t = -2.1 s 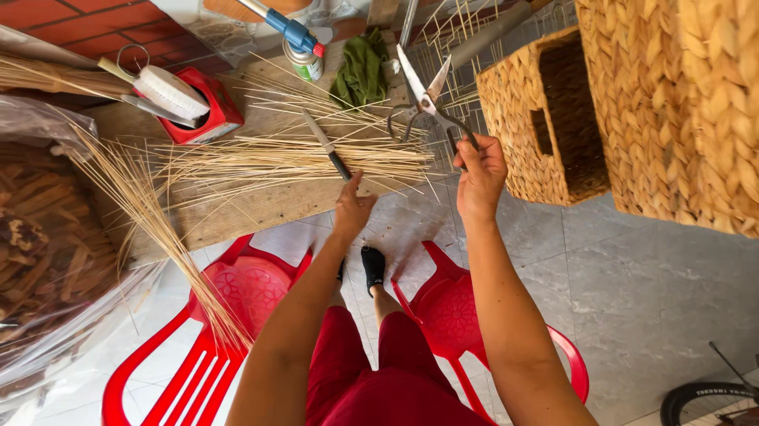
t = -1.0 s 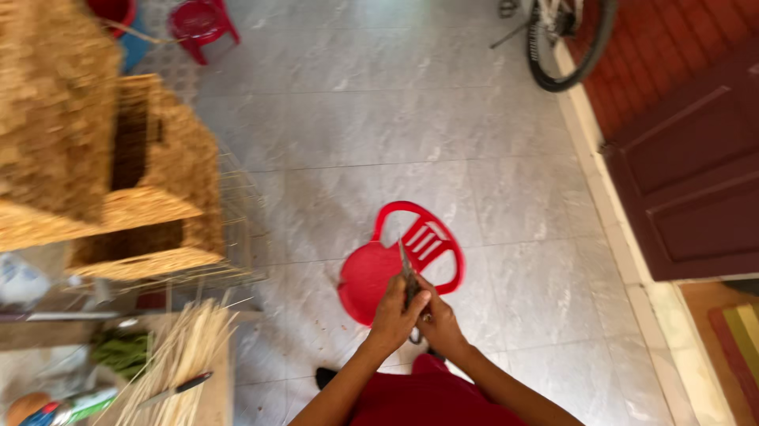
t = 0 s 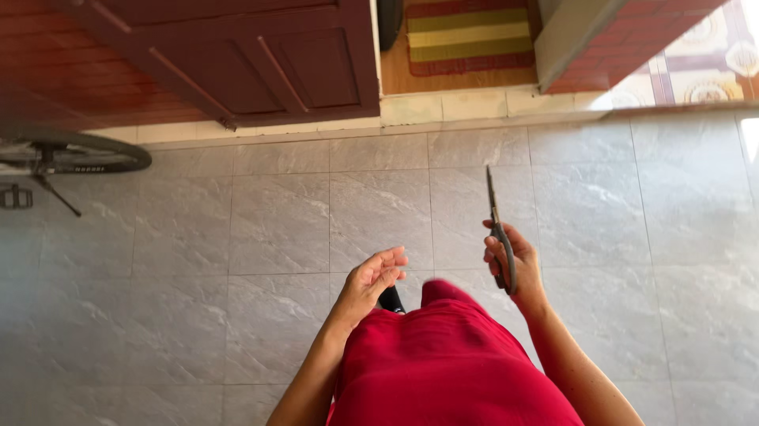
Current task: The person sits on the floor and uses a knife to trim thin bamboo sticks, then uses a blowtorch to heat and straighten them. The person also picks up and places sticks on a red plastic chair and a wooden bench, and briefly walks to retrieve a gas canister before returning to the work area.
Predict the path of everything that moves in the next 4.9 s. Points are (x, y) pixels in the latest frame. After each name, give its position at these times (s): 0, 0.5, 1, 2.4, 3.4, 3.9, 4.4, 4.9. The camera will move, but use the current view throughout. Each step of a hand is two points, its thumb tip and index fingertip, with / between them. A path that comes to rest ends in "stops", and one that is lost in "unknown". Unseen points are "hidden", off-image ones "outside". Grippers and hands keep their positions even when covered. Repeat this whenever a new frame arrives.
large dark-handled scissors: (499, 232) (540, 116) outside outside outside outside outside outside
left hand: (396, 273)/(401, 253) (452, 128)/(456, 117) (445, 53)/(442, 31) outside outside outside outside outside
right hand: (489, 237)/(484, 226) (534, 114)/(528, 115) outside outside outside outside outside outside

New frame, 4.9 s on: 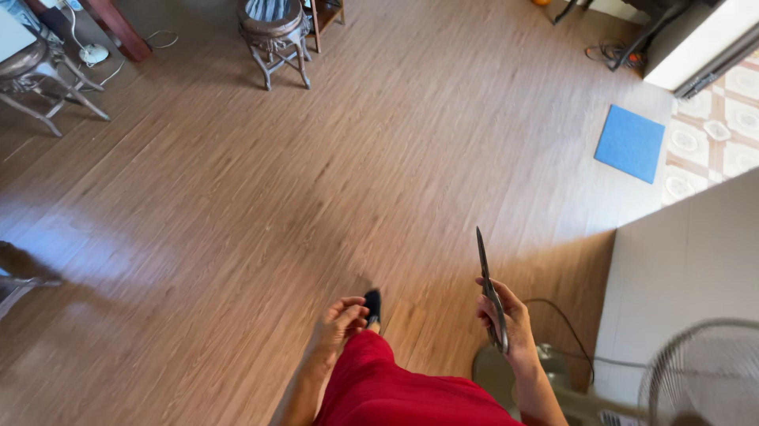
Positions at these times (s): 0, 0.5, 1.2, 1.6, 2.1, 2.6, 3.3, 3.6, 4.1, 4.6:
large dark-handled scissors: (490, 291) (502, 158) outside outside outside outside outside outside outside outside
left hand: (357, 305)/(363, 301) (415, 111)/(419, 114) outside outside outside outside outside outside outside outside
right hand: (482, 297)/(480, 282) (494, 158)/(493, 157) outside outside outside outside outside outside outside outside

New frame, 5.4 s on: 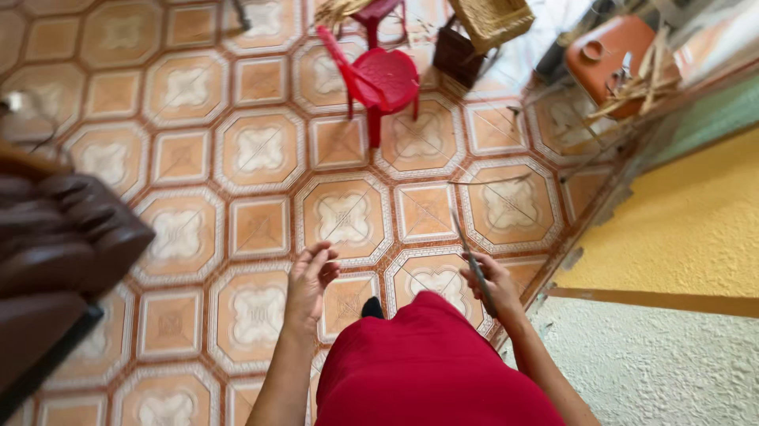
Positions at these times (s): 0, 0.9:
large dark-handled scissors: (472, 264) (537, 89)
left hand: (325, 254)/(328, 247) (443, 71)/(447, 72)
right hand: (465, 275)/(465, 262) (531, 89)/(529, 86)

